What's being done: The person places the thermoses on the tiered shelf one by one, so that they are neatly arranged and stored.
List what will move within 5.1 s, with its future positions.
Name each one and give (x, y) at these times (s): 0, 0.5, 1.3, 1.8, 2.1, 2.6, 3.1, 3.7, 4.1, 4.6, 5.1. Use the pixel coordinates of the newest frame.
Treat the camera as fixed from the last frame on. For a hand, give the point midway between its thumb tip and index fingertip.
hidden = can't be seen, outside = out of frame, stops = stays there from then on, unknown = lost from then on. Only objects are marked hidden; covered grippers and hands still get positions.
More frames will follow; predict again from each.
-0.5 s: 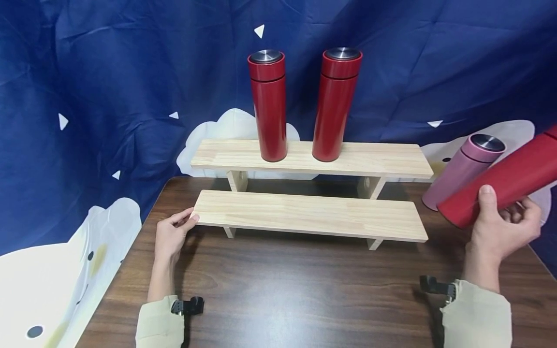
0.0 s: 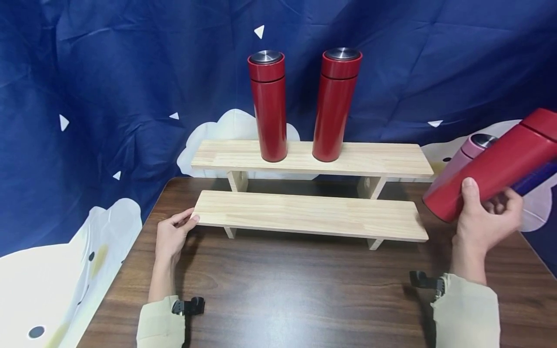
red thermos: (496, 165) (490, 155) (463, 130) (443, 118) (431, 113) (415, 107) (406, 104) (401, 103) stops
right hand: (486, 182) (478, 172) (455, 149) (434, 138) (422, 132) (409, 124) (402, 121) (396, 120) (401, 126) (415, 135) (434, 147)

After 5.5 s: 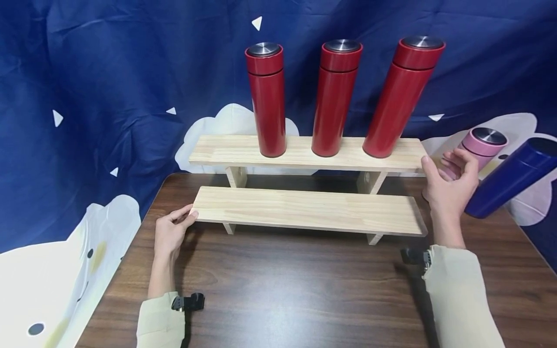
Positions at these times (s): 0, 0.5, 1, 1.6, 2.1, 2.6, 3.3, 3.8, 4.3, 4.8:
blue thermos: (509, 177) (509, 177) (509, 177) (509, 177) (509, 177) (511, 177) (511, 177) (516, 176) (525, 182) (532, 184)
right hand: (443, 154) (458, 167) (475, 182) (501, 195) (507, 192) (501, 192) (497, 192) (505, 191) (514, 192) (524, 194)

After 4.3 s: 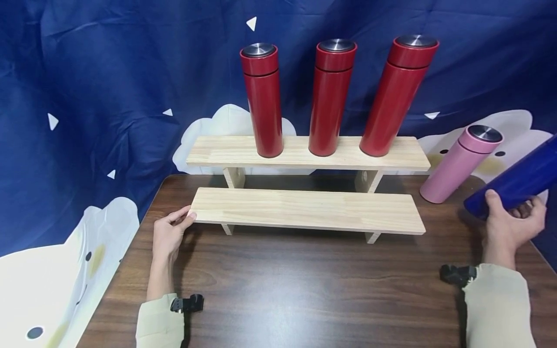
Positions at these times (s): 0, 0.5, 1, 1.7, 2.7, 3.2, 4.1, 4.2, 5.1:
blue thermos: (520, 179) (527, 181) (523, 179) (512, 175) (484, 162) (472, 159) (421, 154) (415, 153) (374, 152)
right hand: (511, 190) (520, 191) (514, 189) (500, 187) (467, 181) (454, 178) (407, 176) (402, 175) (366, 173)

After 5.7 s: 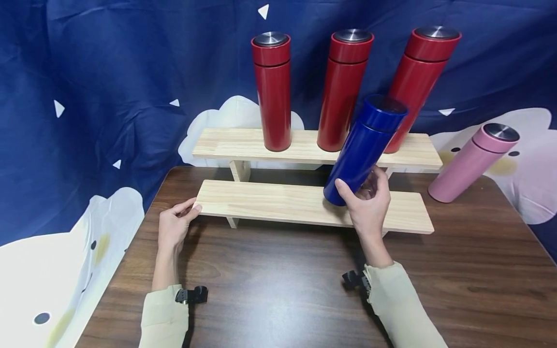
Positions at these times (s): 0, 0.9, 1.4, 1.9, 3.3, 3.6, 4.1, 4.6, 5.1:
blue thermos: (364, 151) (336, 152) (320, 157) (309, 159) stops
right hand: (358, 172) (335, 173) (322, 176) (313, 176) (312, 177) (313, 178) (313, 179) (325, 178) (345, 178)

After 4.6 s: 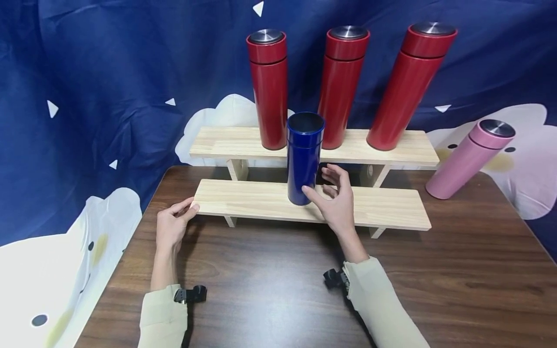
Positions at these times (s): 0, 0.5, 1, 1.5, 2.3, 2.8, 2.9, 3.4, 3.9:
right hand: (323, 176) (343, 176) (376, 176) (419, 178) (461, 180) (469, 179) (468, 177) (462, 173) (463, 169)

